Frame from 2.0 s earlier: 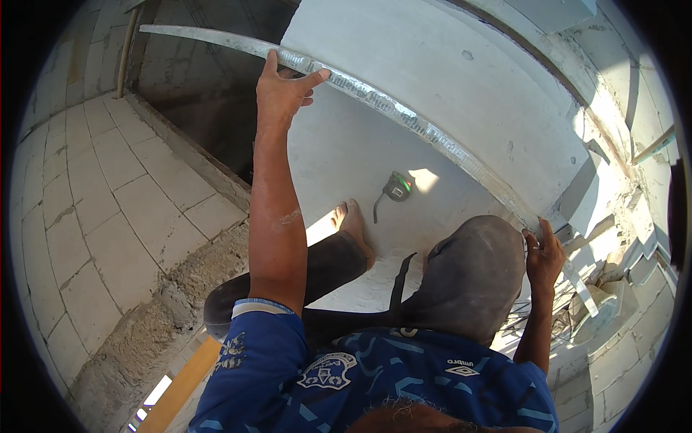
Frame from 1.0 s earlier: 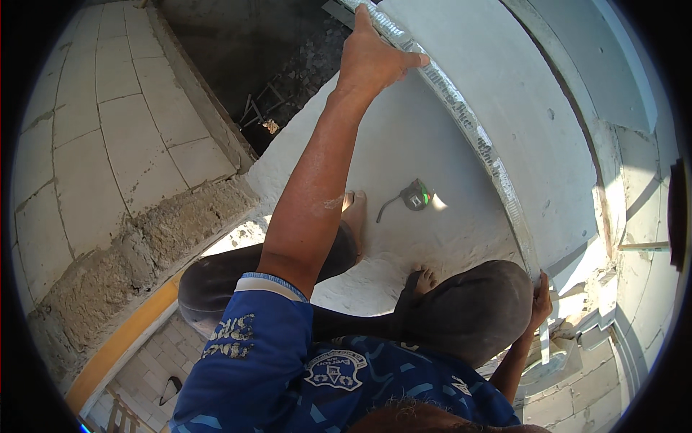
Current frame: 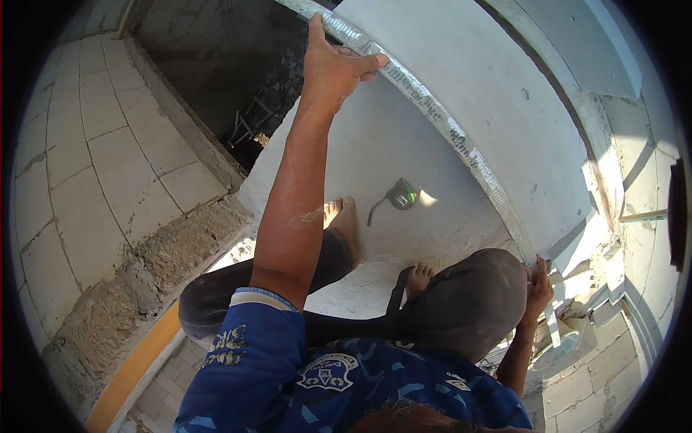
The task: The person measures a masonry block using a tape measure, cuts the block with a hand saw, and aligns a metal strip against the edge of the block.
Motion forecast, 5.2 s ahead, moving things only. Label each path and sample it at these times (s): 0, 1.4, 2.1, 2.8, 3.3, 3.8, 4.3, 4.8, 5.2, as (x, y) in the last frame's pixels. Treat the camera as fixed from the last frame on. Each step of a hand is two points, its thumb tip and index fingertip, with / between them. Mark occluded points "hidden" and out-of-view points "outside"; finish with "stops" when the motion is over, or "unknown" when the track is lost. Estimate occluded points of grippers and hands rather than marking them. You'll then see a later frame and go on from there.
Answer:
long silver metal strip: (430, 106) (421, 105) (465, 156) (471, 166) (471, 168) (472, 164) (438, 116) (432, 107) (450, 129)
thin metal nail: hidden hidden hidden hidden hidden hidden (422, 46) (341, 12) (394, 52)
left hand: (386, 62)/(319, 25) (377, 63)/(316, 26) (376, 59)/(354, 46) (430, 123)/(357, 54) (432, 122)/(358, 55) (431, 120)/(356, 51) (440, 132)/(365, 57) (440, 132)/(369, 57) (442, 129)/(374, 56)
right hand: (523, 269)/(539, 258) (521, 268)/(536, 256) (516, 264)/(533, 255) (514, 265)/(533, 253) (514, 264)/(532, 254) (520, 262)/(540, 252) (440, 52)/(428, 47) (351, 16)/(349, 11) (347, 9)/(345, 9)

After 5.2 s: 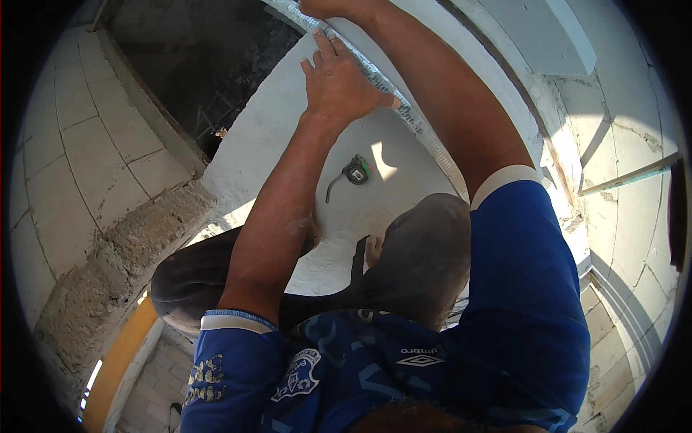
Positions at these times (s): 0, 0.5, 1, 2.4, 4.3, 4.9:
long silver metal strip: (398, 104) (399, 112) (414, 128) (405, 114) (410, 121) (407, 120)
thin metal nail: (350, 39) (407, 97) hidden (400, 85) (454, 156) (461, 83)
right hand: (311, 2)/(309, 2) (422, 107)/(414, 102) (519, 245)/(514, 243) (420, 94)/(411, 89) (459, 157)/(454, 152) (476, 97)/(470, 90)

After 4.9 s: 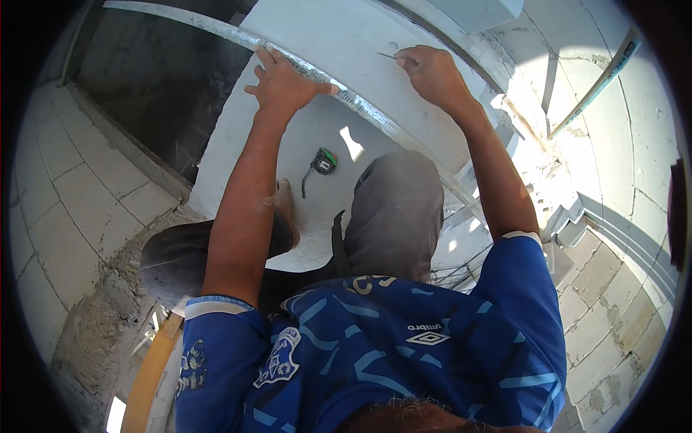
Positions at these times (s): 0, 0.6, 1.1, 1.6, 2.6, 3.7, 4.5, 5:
long silver metal strip: (353, 102) (353, 95) (356, 105) (354, 109) (294, 137) outside (421, 5) (421, 5)
flat white masonry block: (373, 60) (373, 60) (373, 60) (373, 60) (373, 60) (373, 60) (402, 79) (395, 79)
thin metal nail: (389, 56) (250, 26) (441, 159) (507, 152) (453, 45) (516, 160) (495, 134) (499, 130)
left hand: (328, 90)/(267, 52) (334, 94)/(273, 52) (323, 85)/(265, 48) (317, 84)/(259, 51) (255, 119)/(252, 114) outside outside outside
right hand: (406, 64)/(400, 60) (263, 27)/(264, 27) (454, 167)/(445, 162) (511, 161)/(505, 154) (470, 48)/(464, 49) (515, 158)/(514, 151) (497, 137)/(495, 133) (489, 128)/(490, 129)

